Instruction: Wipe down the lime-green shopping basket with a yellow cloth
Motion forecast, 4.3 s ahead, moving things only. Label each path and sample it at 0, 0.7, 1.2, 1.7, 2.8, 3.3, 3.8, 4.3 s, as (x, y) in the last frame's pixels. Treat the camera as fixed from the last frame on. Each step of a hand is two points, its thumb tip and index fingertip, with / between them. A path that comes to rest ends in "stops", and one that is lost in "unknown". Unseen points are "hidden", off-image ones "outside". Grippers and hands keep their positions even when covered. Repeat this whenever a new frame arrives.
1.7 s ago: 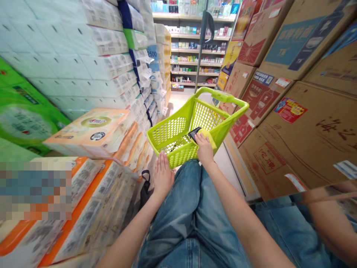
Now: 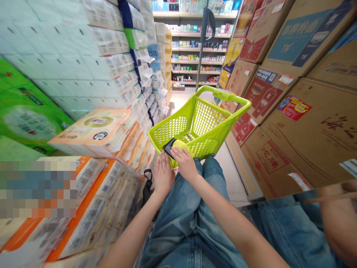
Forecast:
yellow cloth with dark edge: (177, 147) (180, 145) (181, 146) (199, 138) (190, 139) (176, 147) (179, 147) (201, 137)
right hand: (179, 162)/(169, 151) (183, 159)/(173, 148) (179, 161)/(171, 147) (195, 151)/(189, 138) (195, 153)/(184, 142) (178, 162)/(167, 152) (180, 162)/(171, 149) (198, 151)/(192, 137)

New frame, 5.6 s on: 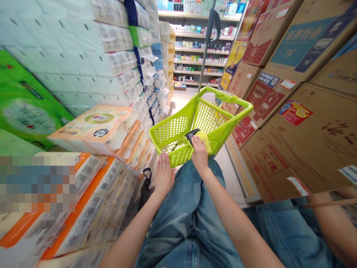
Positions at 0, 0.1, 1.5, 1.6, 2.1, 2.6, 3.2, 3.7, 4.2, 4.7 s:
yellow cloth with dark edge: (199, 138) (189, 142) (176, 149) (177, 148) (181, 147) (201, 139) (202, 136) (190, 139) (177, 147) (178, 148)
right hand: (196, 151)/(190, 137) (186, 157)/(179, 142) (176, 165)/(168, 151) (177, 165)/(167, 153) (180, 162)/(172, 148) (198, 153)/(192, 138) (202, 151)/(195, 136) (195, 155)/(184, 142) (180, 164)/(169, 152) (177, 163)/(169, 150)

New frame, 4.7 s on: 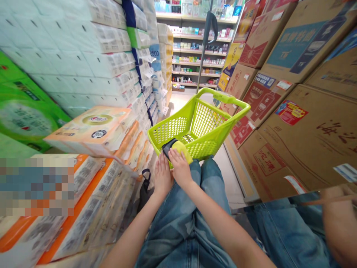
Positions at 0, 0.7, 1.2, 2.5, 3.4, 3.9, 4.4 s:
yellow cloth with dark edge: (177, 149) (175, 149) (183, 146) (175, 150) (200, 136) (191, 140) (179, 145)
right hand: (176, 164)/(168, 150) (175, 165)/(165, 153) (182, 161)/(174, 148) (173, 164)/(165, 153) (200, 150)/(193, 137) (195, 154)/(184, 142) (183, 159)/(173, 149)

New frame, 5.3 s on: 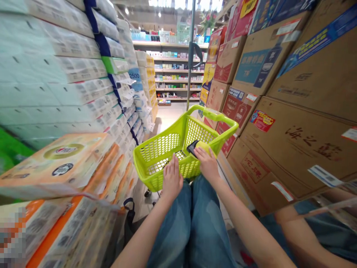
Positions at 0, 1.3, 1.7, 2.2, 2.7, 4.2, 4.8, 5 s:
yellow cloth with dark edge: (200, 149) (193, 149) (214, 137) (216, 132) (194, 147) (205, 141) (199, 140) (206, 140)
left hand: (178, 175)/(177, 158) (181, 174)/(183, 158) (183, 174)/(183, 157) (182, 173)/(182, 157) (179, 173)/(180, 158) (173, 172)/(172, 157) (169, 173)/(170, 157) (170, 173)/(170, 157)
right hand: (203, 161)/(193, 151) (196, 163)/(185, 153) (211, 150)/(204, 137) (217, 144)/(209, 134) (199, 158)/(188, 149) (205, 153)/(197, 144) (203, 155)/(192, 144) (201, 153)/(193, 142)

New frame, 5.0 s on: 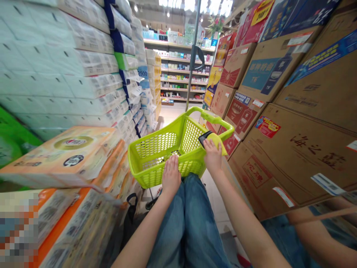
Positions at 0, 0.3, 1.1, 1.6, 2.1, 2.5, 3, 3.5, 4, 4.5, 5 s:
yellow cloth with dark edge: (213, 141) (187, 151) (204, 142) (185, 151) (194, 148) (213, 139) (191, 149) (186, 153) (215, 140) (207, 141) (186, 152)
right hand: (208, 153)/(201, 142) (188, 163)/(179, 154) (206, 155)/(196, 145) (187, 165)/(178, 154) (192, 161)/(185, 149) (213, 152)/(205, 140) (195, 161)/(185, 151) (185, 164)/(179, 152) (210, 151)/(205, 138) (211, 153)/(201, 142) (183, 165)/(176, 155)

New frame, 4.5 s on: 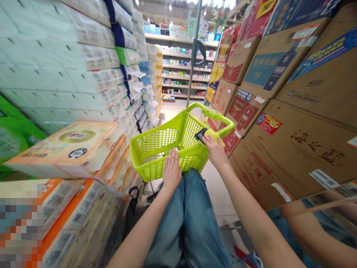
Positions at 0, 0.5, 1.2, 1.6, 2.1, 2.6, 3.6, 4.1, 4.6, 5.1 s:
yellow cloth with dark edge: (208, 136) (186, 147) (187, 147) (212, 135) (207, 137) (187, 147) (211, 137) (194, 142) (188, 146) (216, 134)
right hand: (211, 148)/(201, 138) (183, 160)/(177, 150) (181, 158)/(176, 150) (208, 143)/(203, 135) (209, 147)/(200, 137) (185, 158)/(178, 149) (210, 151)/(205, 137) (197, 155)/(190, 145) (186, 159)/(181, 147) (212, 147)/(208, 134)

